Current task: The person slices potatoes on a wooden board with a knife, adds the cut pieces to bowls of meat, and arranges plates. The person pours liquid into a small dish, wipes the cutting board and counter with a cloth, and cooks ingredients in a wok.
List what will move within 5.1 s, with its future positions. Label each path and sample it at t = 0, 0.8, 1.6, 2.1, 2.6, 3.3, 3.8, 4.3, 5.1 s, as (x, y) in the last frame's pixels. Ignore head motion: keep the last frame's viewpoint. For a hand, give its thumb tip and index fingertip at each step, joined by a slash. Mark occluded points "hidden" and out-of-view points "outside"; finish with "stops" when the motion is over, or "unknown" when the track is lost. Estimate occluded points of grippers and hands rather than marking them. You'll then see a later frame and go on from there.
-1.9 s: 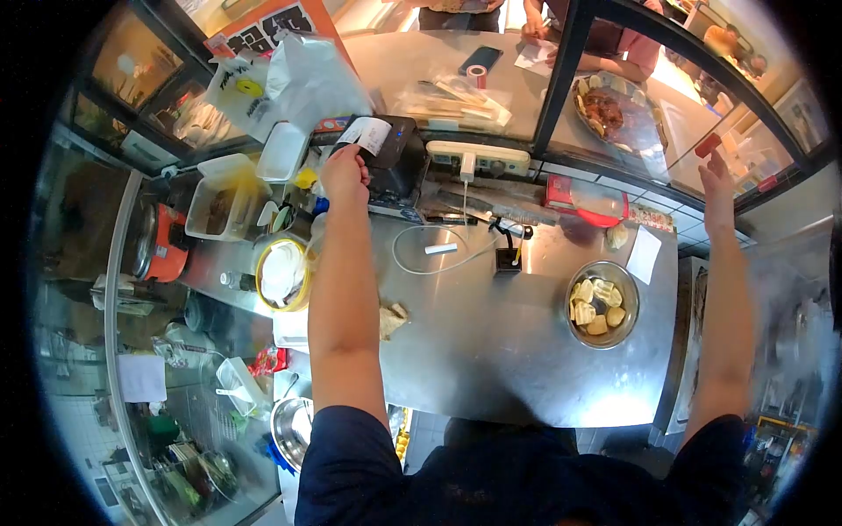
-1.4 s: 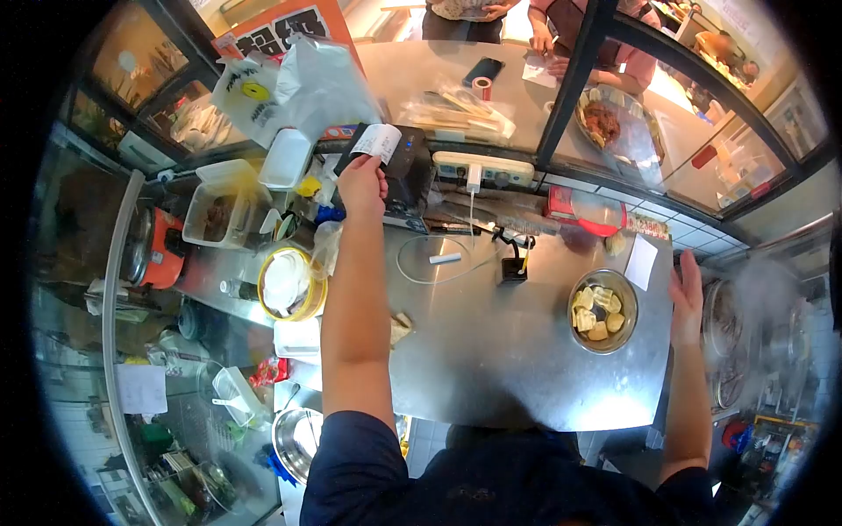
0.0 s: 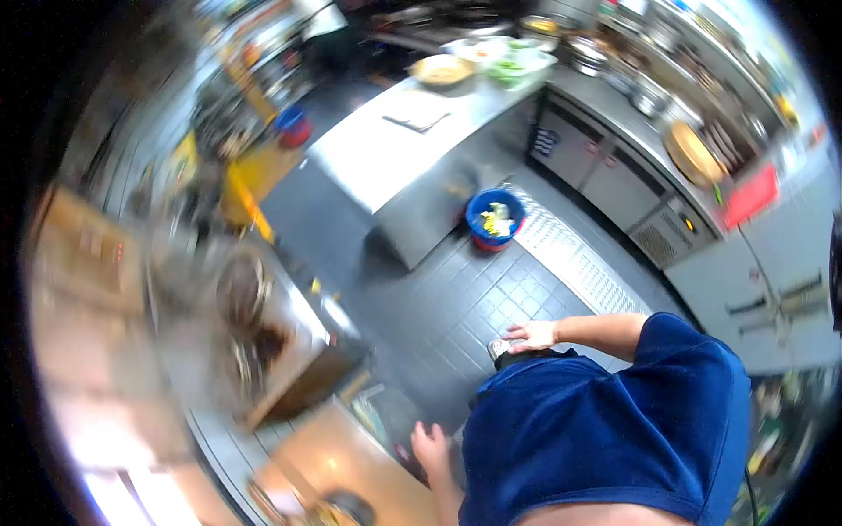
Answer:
steel bowl of raw meat: hidden (587, 48) (587, 48) (589, 45) (608, 62) (618, 101) stops
left hand: (437, 426)/(419, 422) (527, 183)/(517, 174) (583, 51)/(584, 53) (586, 43)/(586, 46) (598, 61)/(597, 61) (603, 97)/(602, 97) (602, 96)/(602, 97) (603, 94)/(603, 96) (619, 49)/(618, 48)
right hand: (510, 353)/(502, 337) (625, 243)/(614, 256) (700, 133)/(701, 130) (701, 129)/(701, 126) (682, 95)/(683, 92) (653, 79)/(654, 79) (657, 79)/(659, 80) (630, 77)/(628, 77) (654, 76)/(657, 83)

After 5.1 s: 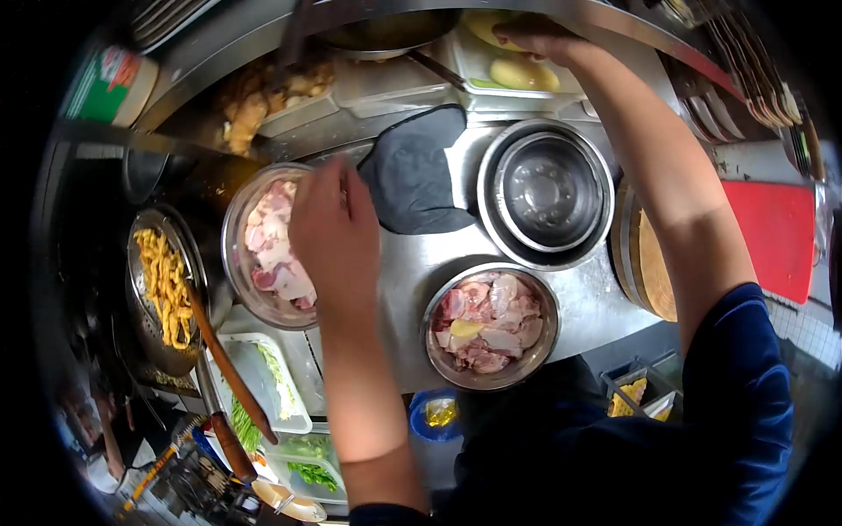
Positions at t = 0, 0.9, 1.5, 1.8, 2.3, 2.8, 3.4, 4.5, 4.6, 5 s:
steel bowl of yellow slices: (388, 29) (418, 93) (356, 376) (382, 375) stops
long peeled potato wedge: (492, 29) (595, 67) (563, 47) (568, 45) (637, 136) (691, 238) (714, 270) (730, 255) (717, 248) (712, 246)
cleaver with wooden handle: (687, 174) (687, 174) (687, 174) (687, 174) (687, 174) (687, 174) (687, 174) (635, 211) (634, 220) (661, 260)
left hand: (354, 174)/(342, 160) (407, 172)/(390, 147) (391, 417)/(391, 406) (434, 381)/(430, 376) (394, 25)/(381, 6) (420, 59)/(391, 80) (553, 343)/(540, 321) (684, 291)/(676, 268) (685, 308)/(675, 279) (690, 341)/(708, 306)
right hand: (495, 34)/(506, 42) (604, 92)/(611, 67) (579, 71)/(581, 41) (582, 67)/(579, 47) (657, 173)/(642, 145) (699, 274)/(697, 244) (716, 296)/(720, 271) (731, 273)/(739, 253) (720, 265)/(725, 244) (720, 256)/(721, 242)

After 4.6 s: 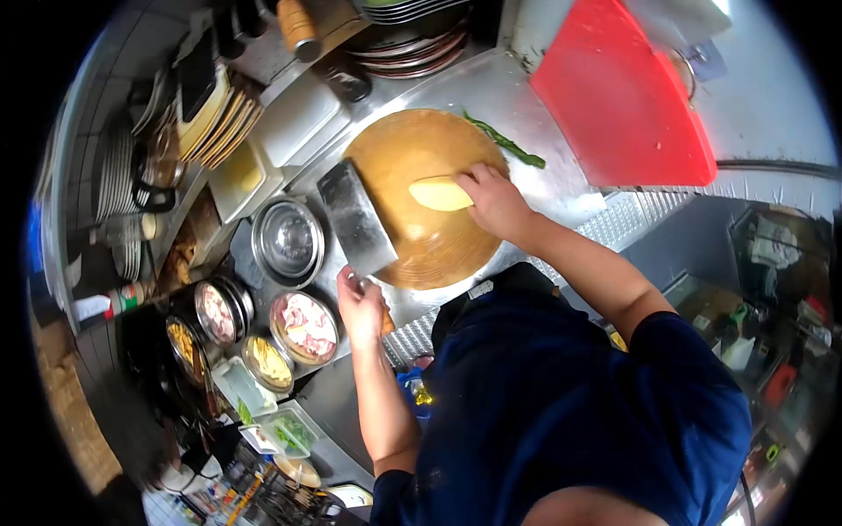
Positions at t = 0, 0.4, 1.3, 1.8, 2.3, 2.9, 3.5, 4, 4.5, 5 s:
long peeled potato wedge: (441, 193) (427, 198) (427, 199) (437, 205) (449, 194) (452, 193) (458, 211) (467, 202) (467, 188) (469, 188)
cleaver with wooden handle: (357, 218) (381, 242) (409, 224) (423, 224) (419, 221) (431, 216) (439, 220) (442, 223) (451, 211) (449, 211)
left hand: (375, 286)/(354, 265) (392, 316)/(367, 284) (403, 316)/(394, 273) (412, 325)/(404, 280) (410, 323)/(399, 280) (422, 311)/(413, 268) (423, 325)/(416, 281) (428, 314)/(418, 272) (437, 314)/(430, 270) (441, 313)/(431, 267)
right hand: (474, 205)/(460, 179) (451, 200)/(451, 181) (452, 200)/(454, 184) (459, 217)/(467, 205) (470, 188)/(466, 174) (470, 188)/(470, 176) (471, 225)/(479, 216) (480, 210)/(483, 201) (483, 180)/(480, 173) (481, 179)/(479, 172)

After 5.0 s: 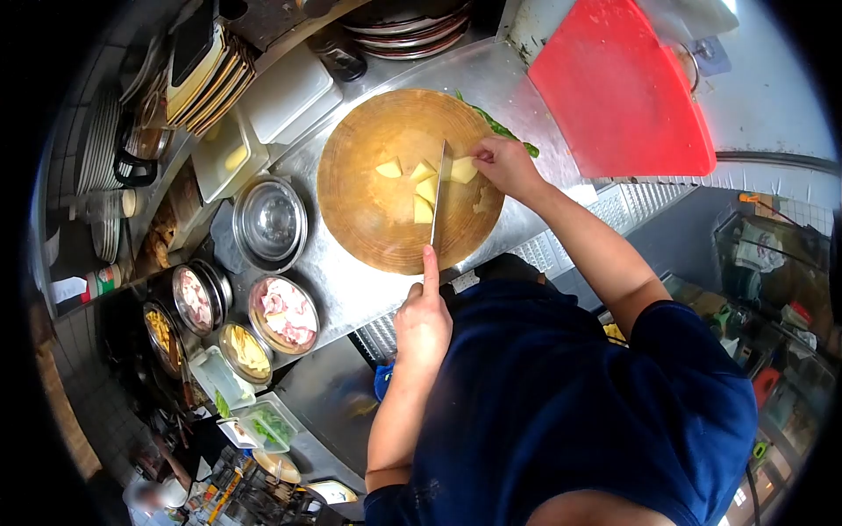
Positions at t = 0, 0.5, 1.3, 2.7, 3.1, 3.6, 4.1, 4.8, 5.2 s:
steel bowl of raw meat: (284, 314) (284, 314) (284, 314) (284, 314) (284, 314) (284, 314) (284, 314) (284, 314) (293, 333)
cleaver with wooden handle: (441, 193) (443, 199) (452, 198) (417, 241) (384, 267) (265, 348) (340, 186) (364, 171) (364, 171)
bunch of cut potato chunks: (425, 193) (425, 193) (425, 193) (424, 202) (386, 225) (275, 316) (275, 316) (275, 316) (284, 346)
leftover potato pieces: hidden hidden hidden (403, 170) (403, 170) (403, 170) (401, 168) (429, 154) (303, 334)
left hand: (432, 298)/(423, 247) (429, 289)/(421, 242) (438, 288)/(431, 241) (422, 303)/(395, 273) (400, 331)/(371, 303) (316, 386)/(281, 377) (358, 259)/(343, 227) (309, 349)/(309, 345) (311, 358)/(306, 352)
right hand: (476, 161)/(474, 154) (481, 175)/(483, 168) (478, 189)/(479, 186) (421, 231)/(419, 183) (373, 266)/(357, 226) (330, 299)/(306, 281) (414, 186)/(392, 179) (413, 178)/(408, 162) (301, 357)/(287, 349)

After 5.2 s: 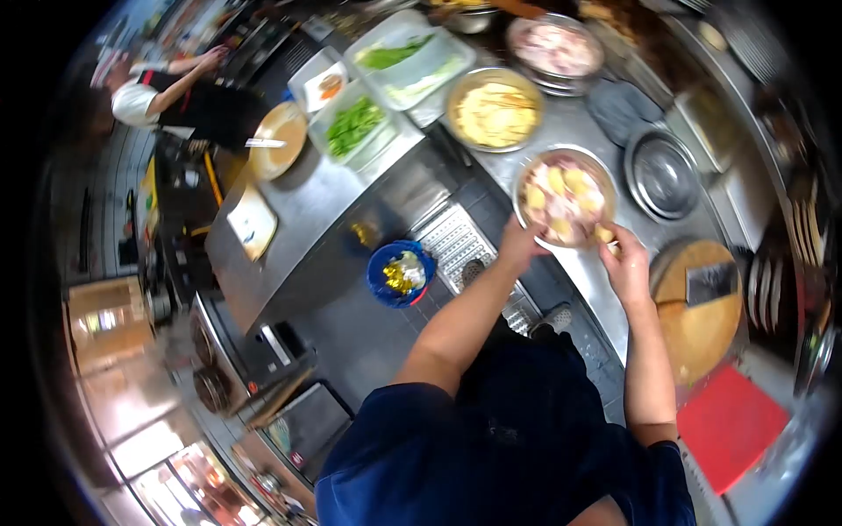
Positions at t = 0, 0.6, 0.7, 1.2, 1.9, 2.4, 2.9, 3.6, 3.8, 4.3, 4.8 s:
steel bowl of raw meat: (564, 197) (255, 287) (241, 281) hidden hidden hidden hidden (234, 280) stops
bunch of cut potato chunks: (560, 191) (247, 282) (235, 277) hidden hidden hidden hidden (231, 278) stops
leftover potato pieces: (605, 235) (534, 222) (546, 230) (626, 196) hidden hidden hidden hidden hidden hidden hidden
large round ceramic dish with floral pattern: (775, 297) (775, 297) (775, 297) (775, 297) (775, 297) (769, 294) (780, 332) (437, 285) (352, 287) (315, 281) (334, 281)
left hand: (542, 223)/(535, 209) (269, 306)/(264, 302) (255, 299)/(255, 296) (264, 281)/(269, 278) (441, 170)/(437, 163) (387, 36)/(385, 31) (390, 69)/(392, 70) (380, 285)/(394, 276) (381, 298)/(393, 291) (266, 284)/(268, 283) (252, 239)/(259, 235)
right hand: (599, 244)/(604, 223) (511, 187)/(505, 201) (527, 199)/(519, 205) (632, 183)/(624, 180) (766, 292)/(758, 287) (785, 323)/(782, 317) (765, 362)/(761, 352) (479, 336)/(497, 308) (319, 334)/(324, 316) (329, 281)/(340, 269) (364, 292)/(366, 276)

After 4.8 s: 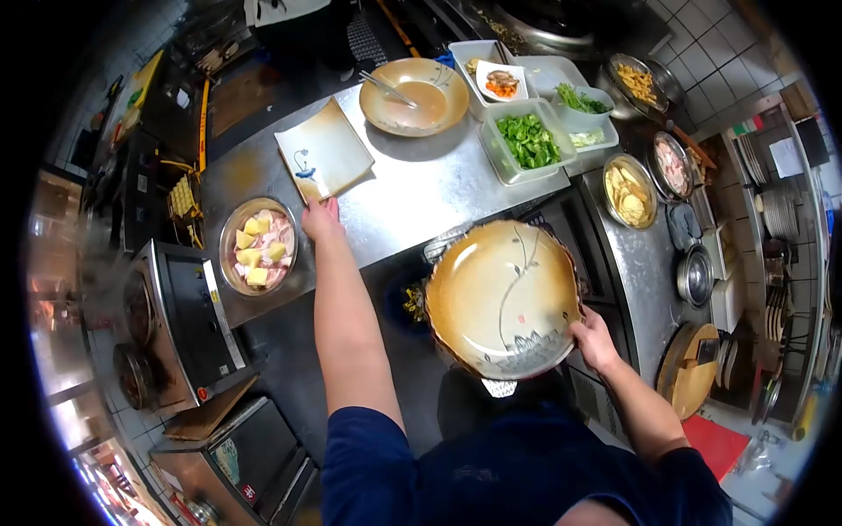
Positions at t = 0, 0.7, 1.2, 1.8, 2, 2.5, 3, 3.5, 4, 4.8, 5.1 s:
steel bowl of raw meat: (258, 246) (231, 262) (247, 270) (251, 251) stops
bunch of cut potato chunks: (254, 243) (225, 262) (239, 270) (243, 250) (243, 250) hidden hidden hidden hidden hidden hidden
large round ceramic dish with floral pattern: (503, 300) (368, 271) (267, 250) (259, 257) stops
left hand: (308, 197)/(314, 197) (244, 301)/(238, 290) (246, 304)/(240, 300) (329, 386)/(304, 388) (418, 455)/(405, 458) (399, 511)/(399, 512) outside outside outside outside outside
right hand: (569, 322)/(562, 305) (421, 284)/(420, 272) (296, 277)/(299, 269) (548, 359)/(549, 349) (525, 360)/(528, 351) (381, 410)/(388, 397) (286, 453)/(278, 437) (266, 429)/(259, 417) (383, 486)/(381, 472) outside outside

